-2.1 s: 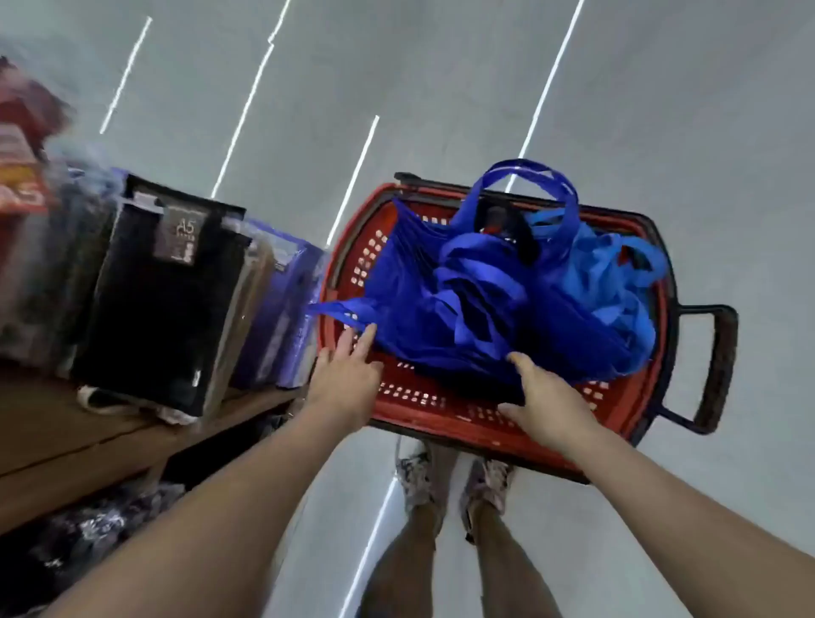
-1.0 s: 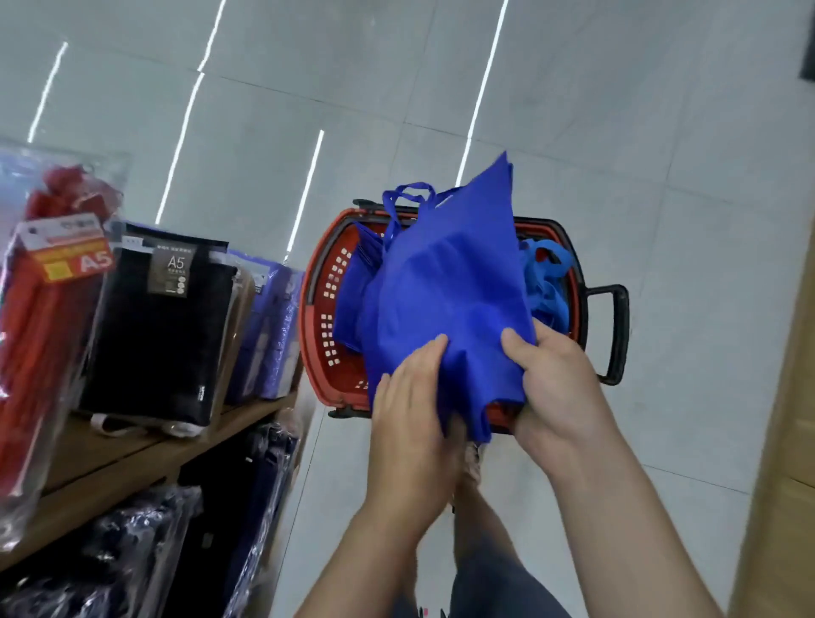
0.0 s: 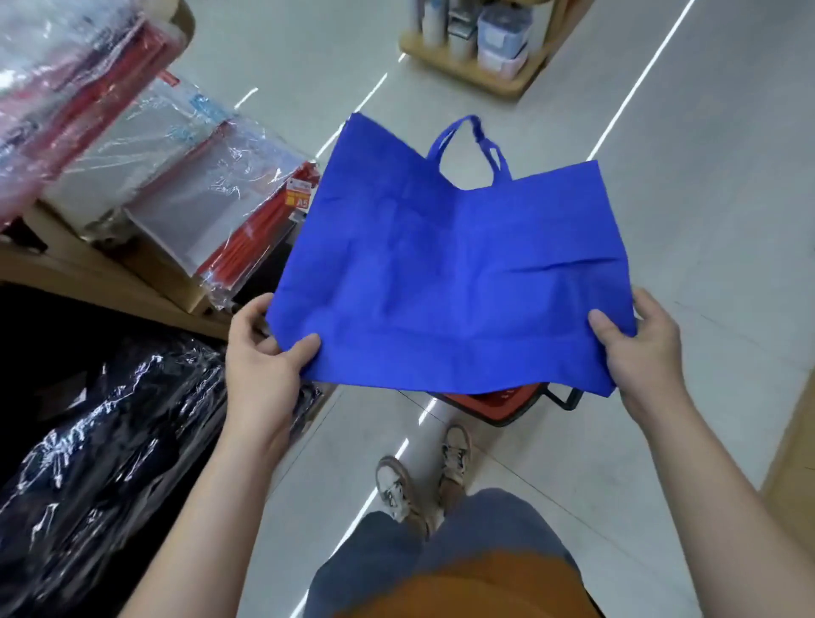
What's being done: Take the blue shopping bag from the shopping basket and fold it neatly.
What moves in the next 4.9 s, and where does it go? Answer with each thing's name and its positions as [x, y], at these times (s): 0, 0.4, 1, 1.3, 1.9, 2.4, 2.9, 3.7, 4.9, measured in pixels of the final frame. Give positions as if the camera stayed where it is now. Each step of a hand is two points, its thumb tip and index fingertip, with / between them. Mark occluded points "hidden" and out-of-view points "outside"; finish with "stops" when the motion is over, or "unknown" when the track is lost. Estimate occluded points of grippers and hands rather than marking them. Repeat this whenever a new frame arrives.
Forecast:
dark blue fabric shopping bag: [452, 280] [414, 367] outside outside hidden hidden outside outside outside
left hand: [311, 338]/[282, 293] [239, 493]/[257, 442] outside unknown
right hand: [593, 315]/[596, 288] [652, 306]/[566, 320] [179, 511]/[209, 521] outside outside unknown

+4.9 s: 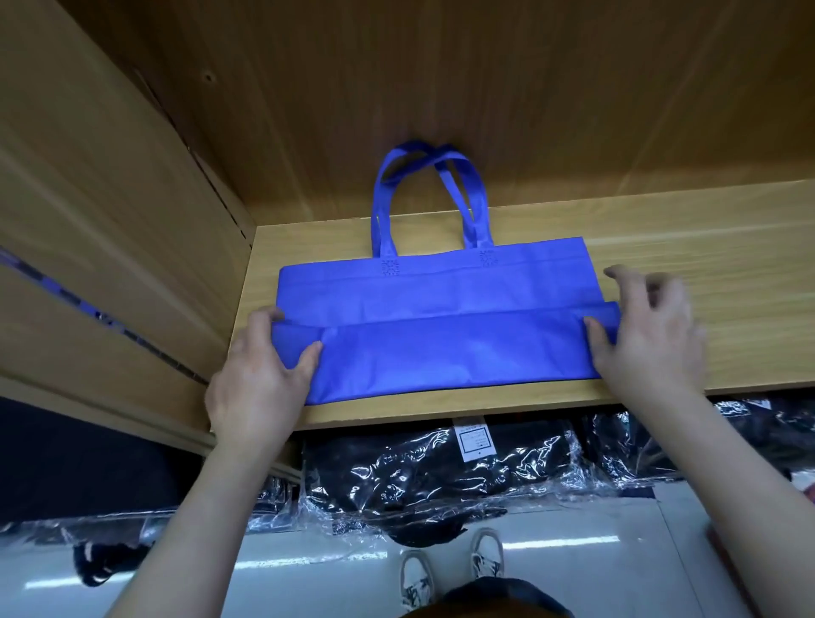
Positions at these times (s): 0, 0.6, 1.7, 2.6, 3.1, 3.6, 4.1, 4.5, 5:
dark blue fabric shopping bag: [439, 322] [445, 327] [460, 344] [414, 323] [425, 337] [424, 356] [430, 347] [426, 327] [413, 338]
left hand: [313, 342]/[276, 319] [297, 390]/[311, 334] [317, 362]/[333, 328] [411, 395]/[369, 277] [427, 393]/[385, 318] [401, 483]/[417, 390] [406, 418]/[429, 375] [421, 316]/[391, 320] [422, 357]/[405, 300]
right hand: [597, 322]/[612, 275] [571, 393]/[544, 322] [595, 314]/[625, 272] [428, 378]/[412, 404] [453, 340]/[460, 329] [412, 308]/[464, 253] [436, 314]/[419, 266] [457, 256]/[430, 293] [430, 309]/[413, 284]

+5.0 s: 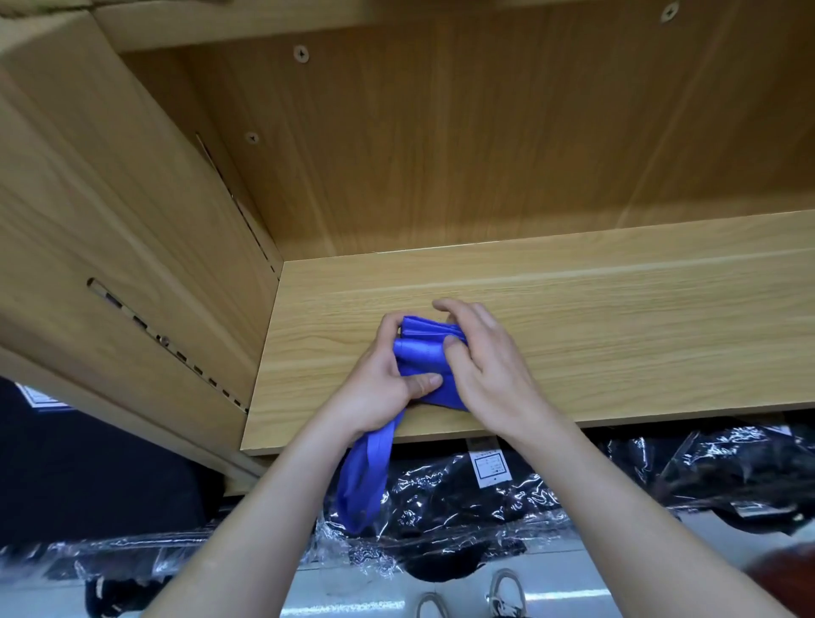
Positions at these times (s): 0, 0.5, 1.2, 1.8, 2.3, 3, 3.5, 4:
dark blue fabric shopping bag: [429, 361] [442, 402] [507, 360] [498, 377] [496, 385] [530, 364] [527, 369] [508, 378]
left hand: [438, 379]/[421, 326] [450, 378]/[454, 339] [404, 398]/[405, 357] [318, 316]/[324, 257] [385, 310]/[337, 281] [360, 387]/[384, 382] [438, 387]/[481, 320] [459, 287]/[470, 262]
right hand: [445, 333]/[429, 311] [440, 339]/[440, 358] [480, 341]/[510, 328] [473, 367]/[497, 355] [469, 375]/[446, 308] [492, 350]/[475, 302] [496, 359]/[473, 316] [474, 370]/[416, 324]

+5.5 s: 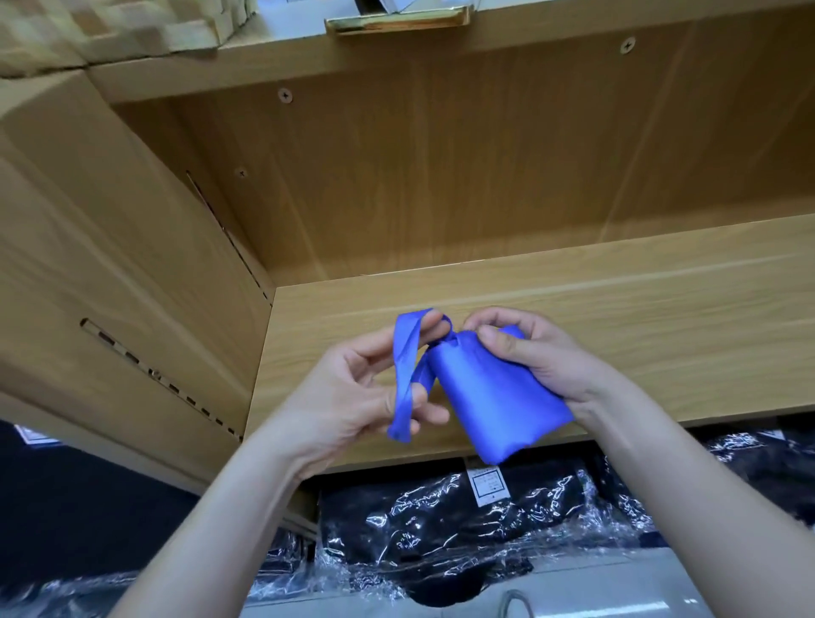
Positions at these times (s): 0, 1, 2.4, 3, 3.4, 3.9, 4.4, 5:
dark blue fabric shopping bag: [494, 391] [464, 343] [457, 335] [467, 332] [466, 320] [473, 346] [488, 371] [685, 410]
left hand: [437, 400]/[443, 318] [444, 370]/[426, 384] [457, 357]/[442, 362] [452, 427]/[472, 401] [461, 381]/[454, 385] [477, 415]/[453, 361] [484, 386]/[490, 363] [647, 412]/[626, 359]
right hand: [490, 335]/[466, 334] [500, 288]/[497, 299] [451, 352]/[456, 316] [488, 315]/[499, 309] [477, 305]/[496, 286] [492, 302]/[497, 296] [498, 341]/[510, 307] [676, 416]/[690, 376]

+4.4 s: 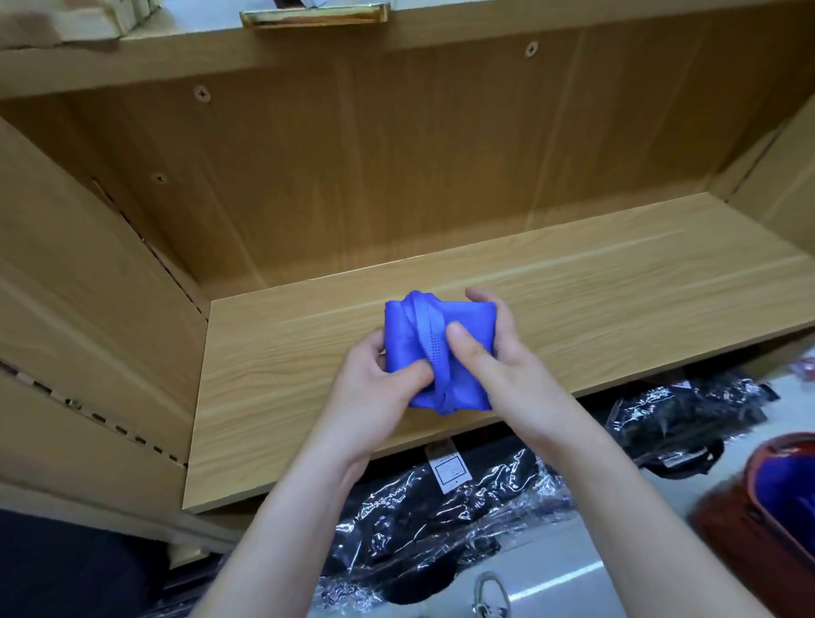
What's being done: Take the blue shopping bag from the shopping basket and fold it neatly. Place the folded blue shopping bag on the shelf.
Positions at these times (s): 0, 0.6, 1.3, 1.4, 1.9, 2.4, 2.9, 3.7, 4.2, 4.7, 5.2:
dark blue fabric shopping bag: [439, 352] [586, 364] outside outside [730, 215] [728, 195] [723, 200] stops
left hand: [438, 369]/[441, 347] [582, 373]/[560, 329] outside outside [734, 234]/[709, 189] [741, 211]/[707, 171] outside outside outside outside outside
right hand: [447, 324]/[454, 293] [605, 374]/[613, 337] outside outside [760, 235]/[765, 209] [785, 233]/[781, 208] outside outside outside outside outside

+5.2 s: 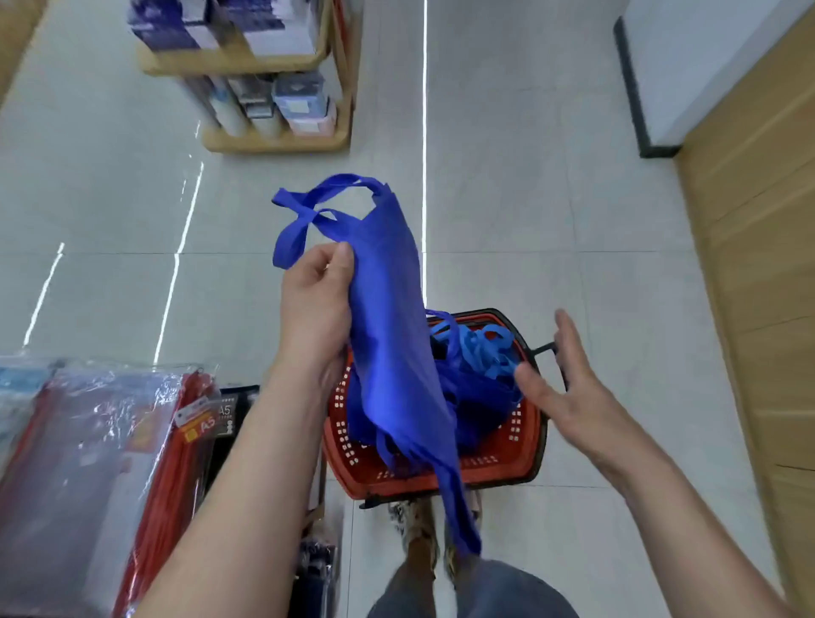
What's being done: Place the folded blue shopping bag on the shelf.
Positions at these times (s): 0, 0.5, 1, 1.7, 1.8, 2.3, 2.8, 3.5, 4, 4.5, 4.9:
dark blue fabric shopping bag: [395, 338] [533, 289] [476, 578] hidden hidden hidden hidden hidden hidden hidden hidden
left hand: [348, 249]/[362, 268] [534, 410]/[487, 261] [278, 612]/outside unknown
right hand: [521, 357]/[562, 294] [598, 303]/[573, 308] outside/[478, 401] unknown

